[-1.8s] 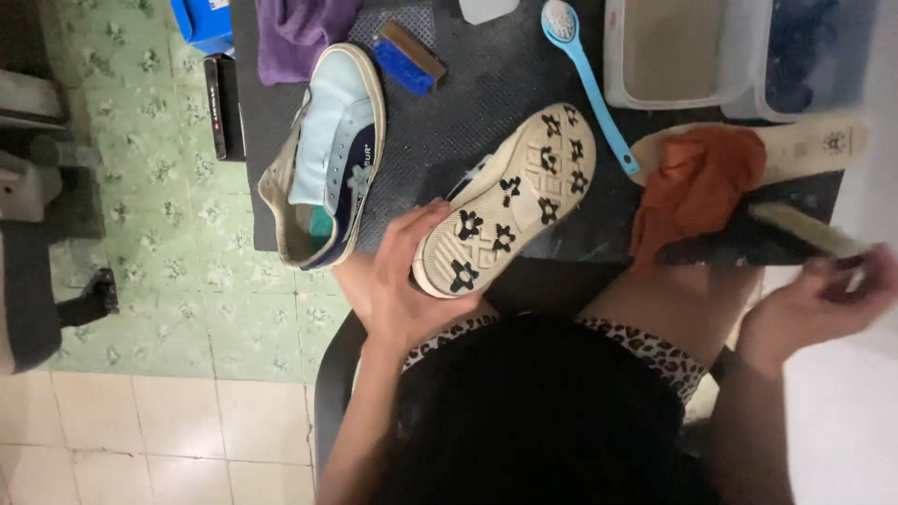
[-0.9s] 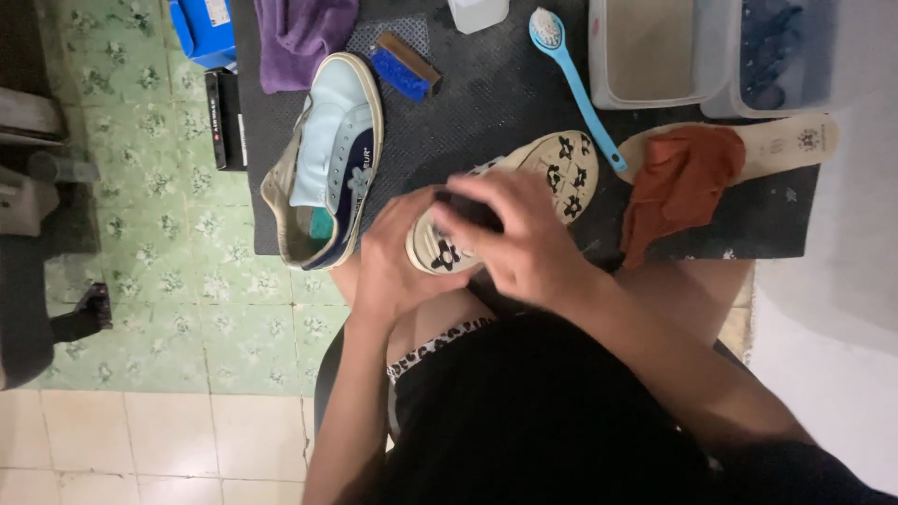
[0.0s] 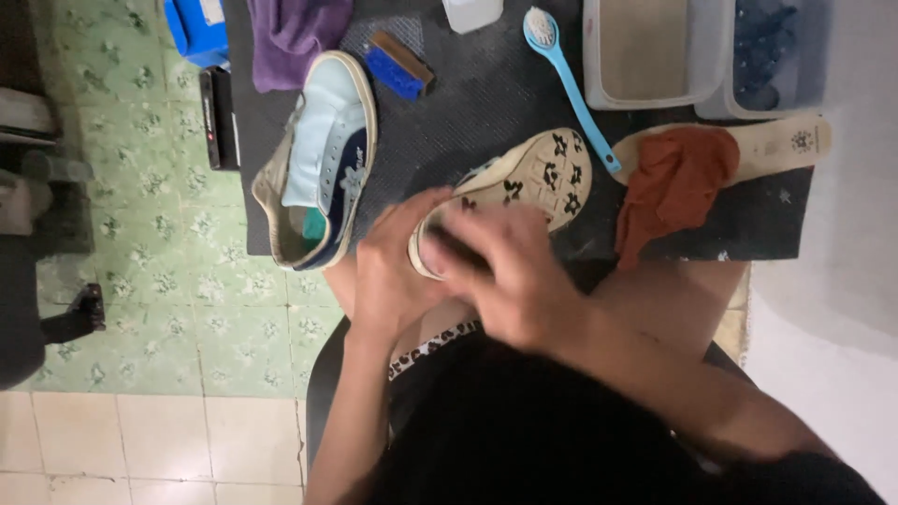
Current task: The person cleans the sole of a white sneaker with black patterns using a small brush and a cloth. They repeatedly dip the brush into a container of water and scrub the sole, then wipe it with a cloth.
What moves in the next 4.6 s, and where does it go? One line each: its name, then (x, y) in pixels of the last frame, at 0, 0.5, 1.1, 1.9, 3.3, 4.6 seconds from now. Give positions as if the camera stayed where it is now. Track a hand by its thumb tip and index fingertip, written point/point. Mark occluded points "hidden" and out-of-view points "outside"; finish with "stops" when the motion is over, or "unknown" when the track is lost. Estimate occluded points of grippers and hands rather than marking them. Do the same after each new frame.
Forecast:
sneaker with cream sole and black flower patterns: (502, 201) (501, 216) (505, 217) (521, 215) (527, 205) (483, 217)
black scrub brush with pale bristles: (457, 248) (579, 179) (549, 238) (482, 263) (461, 273) outside
left hand: (468, 250)/(449, 199) (488, 282)/(447, 211) (489, 290)/(458, 217) (493, 295)/(467, 232) (462, 248)/(473, 216) (467, 286)/(423, 222)
right hand: (455, 260)/(436, 229) (580, 179)/(575, 156) (548, 300)/(555, 182) (448, 328)/(464, 238) (442, 320)/(426, 254) (675, 67)/outside

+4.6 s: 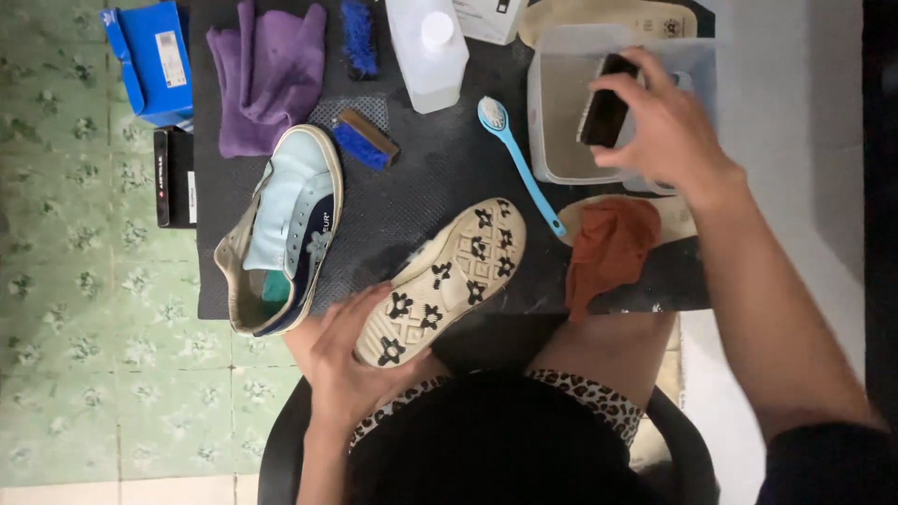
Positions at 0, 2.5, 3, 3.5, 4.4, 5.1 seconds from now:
sneaker with cream sole and black flower patterns: (442, 282) (435, 253) (433, 248) (431, 250) (437, 251) (443, 252)
black scrub brush with pale bristles: (608, 101) hidden (690, 61) (677, 60) (610, 159) (614, 149)
left hand: (427, 348)/(385, 288) (426, 325)/(379, 274) (421, 322)/(376, 267) (419, 321)/(375, 267) (422, 328)/(381, 271) (427, 328)/(395, 266)

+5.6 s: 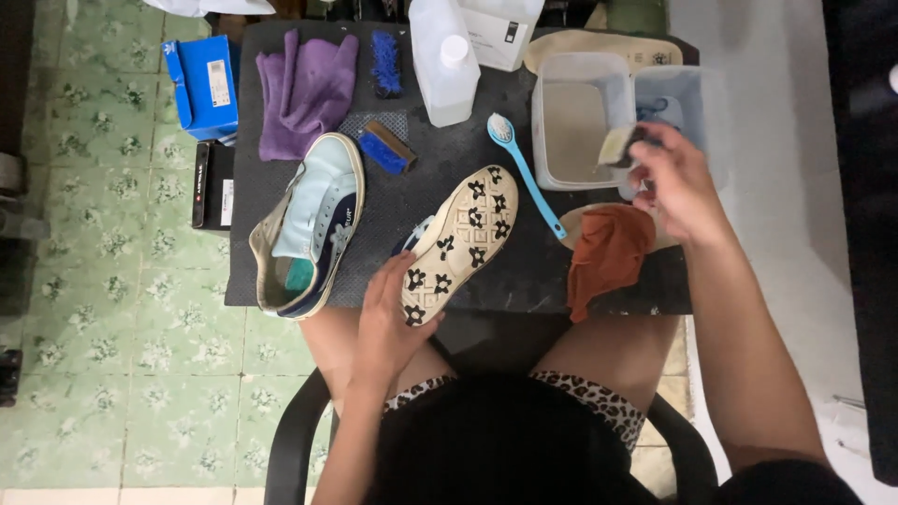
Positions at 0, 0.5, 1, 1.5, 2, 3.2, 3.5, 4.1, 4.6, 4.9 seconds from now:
black scrub brush with pale bristles: (627, 147) (626, 148) (614, 162) (651, 106) (622, 146) (628, 145) (614, 148) (619, 157) (637, 137) (638, 145)
right hand: (626, 150)/(625, 136) (629, 144)/(630, 139) (634, 156)/(625, 141) (654, 112)/(648, 87) (625, 149)/(625, 136) (644, 143)/(618, 139) (641, 140)/(609, 137) (647, 147)/(619, 142) (644, 144)/(629, 120) (642, 160)/(646, 120)

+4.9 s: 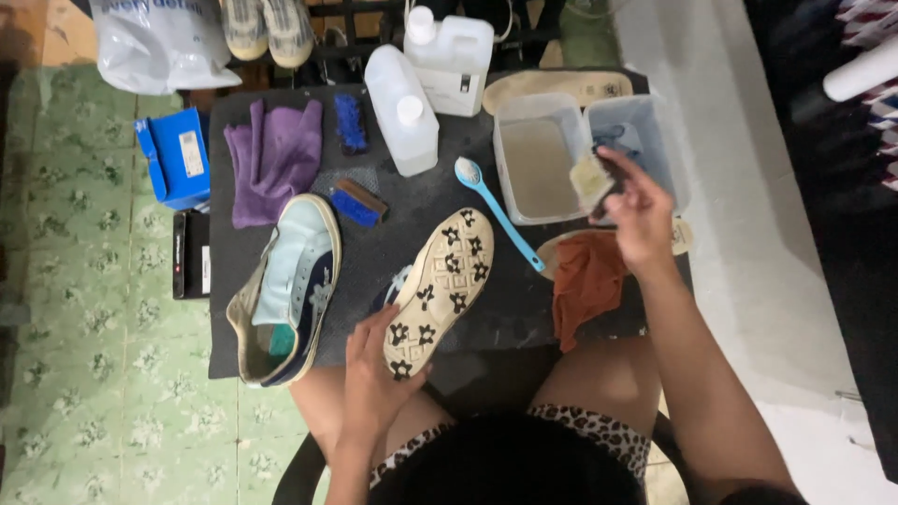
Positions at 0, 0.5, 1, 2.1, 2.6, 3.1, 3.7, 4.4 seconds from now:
sneaker with cream sole and black flower patterns: (438, 292) (438, 294) (438, 297) (428, 289) (429, 284) (429, 286) (415, 302) (414, 296)
black scrub brush with pale bristles: (596, 182) (571, 211) (574, 215) (454, 288) (441, 267) (419, 312) (418, 322) (456, 248)
left hand: (426, 368)/(396, 311) (427, 368)/(395, 310) (427, 375)/(396, 310) (425, 362)/(378, 311) (422, 359)/(383, 312) (415, 361)/(383, 314) (402, 377)/(361, 326) (404, 363)/(365, 324)
right hand: (602, 197)/(600, 158) (577, 235)/(578, 189) (571, 244)/(582, 192) (432, 335)/(436, 273) (408, 306)/(412, 267) (403, 343)/(397, 293) (406, 354)/(393, 307) (431, 294)/(431, 254)

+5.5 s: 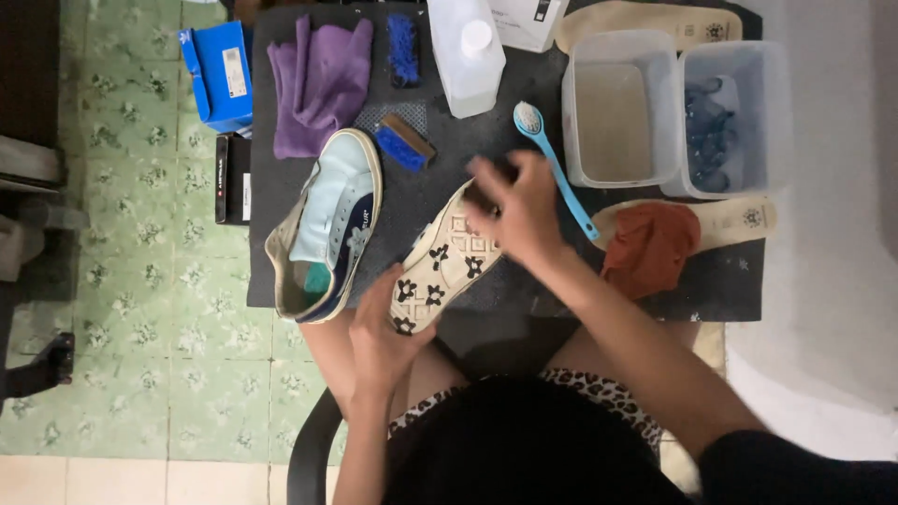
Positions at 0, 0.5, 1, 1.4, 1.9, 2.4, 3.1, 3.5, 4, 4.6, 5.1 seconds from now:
black scrub brush with pale bristles: (490, 188) (479, 222) (489, 178) (486, 185) (499, 181) (509, 210) (508, 206) (505, 202) (503, 207) (499, 212) (490, 209)
left hand: (440, 320)/(401, 271) (441, 318)/(405, 269) (434, 315)/(400, 269) (437, 315)/(401, 270) (435, 315)/(403, 268) (438, 320)/(411, 266) (444, 323)/(422, 267) stops
right hand: (461, 230)/(461, 188) (463, 258)/(456, 213) (467, 232)/(467, 188) (459, 211)/(470, 162) (469, 213)/(472, 169) (502, 232)/(505, 194) (497, 227)/(483, 205) (493, 223)/(475, 203) (495, 225)/(476, 204) (505, 235)/(474, 213) (493, 234)/(466, 209)

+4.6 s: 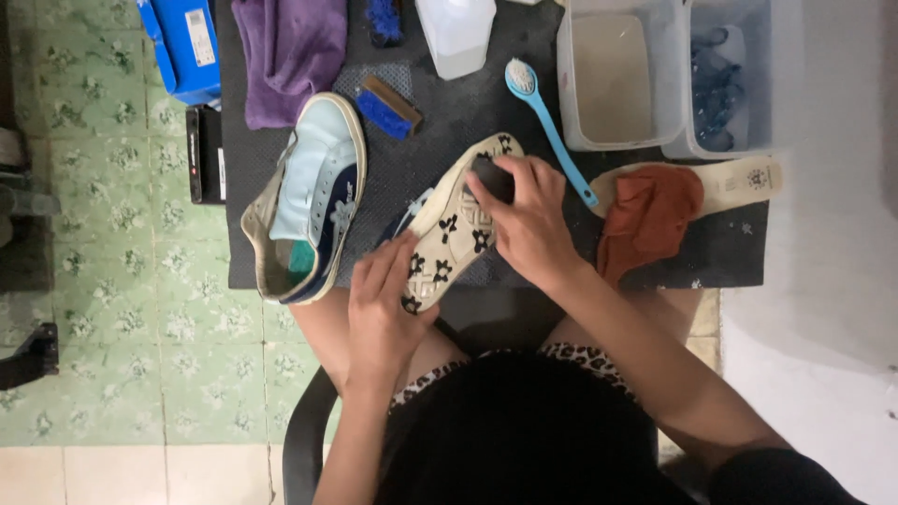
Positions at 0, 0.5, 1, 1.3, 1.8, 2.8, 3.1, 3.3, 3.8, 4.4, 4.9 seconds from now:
sneaker with cream sole and black flower patterns: (456, 223) (456, 221) (464, 204) (471, 202) (496, 227) (479, 247) (484, 248) (487, 253) stops
black scrub brush with pale bristles: (492, 180) (483, 177) (513, 213) (515, 188) (518, 186) (520, 255) (512, 274) (504, 266) (499, 244) (508, 250) (509, 251)
left hand: (430, 300)/(411, 239) (427, 295)/(408, 236) (482, 296)/(427, 241) (494, 329)/(456, 250) (486, 292)/(479, 238) (474, 300)/(423, 198) (483, 301)/(425, 200) (495, 307)/(435, 205) (489, 301)/(434, 209) stops
right hand: (499, 205)/(466, 182) (486, 204)/(457, 178) (486, 220)/(528, 177) (457, 234)/(519, 160) (505, 254)/(496, 168) (507, 277)/(489, 244) (503, 296)/(481, 278) (496, 285)/(474, 273) (508, 266)/(472, 257) (511, 276)/(480, 264) (510, 275)/(478, 264)

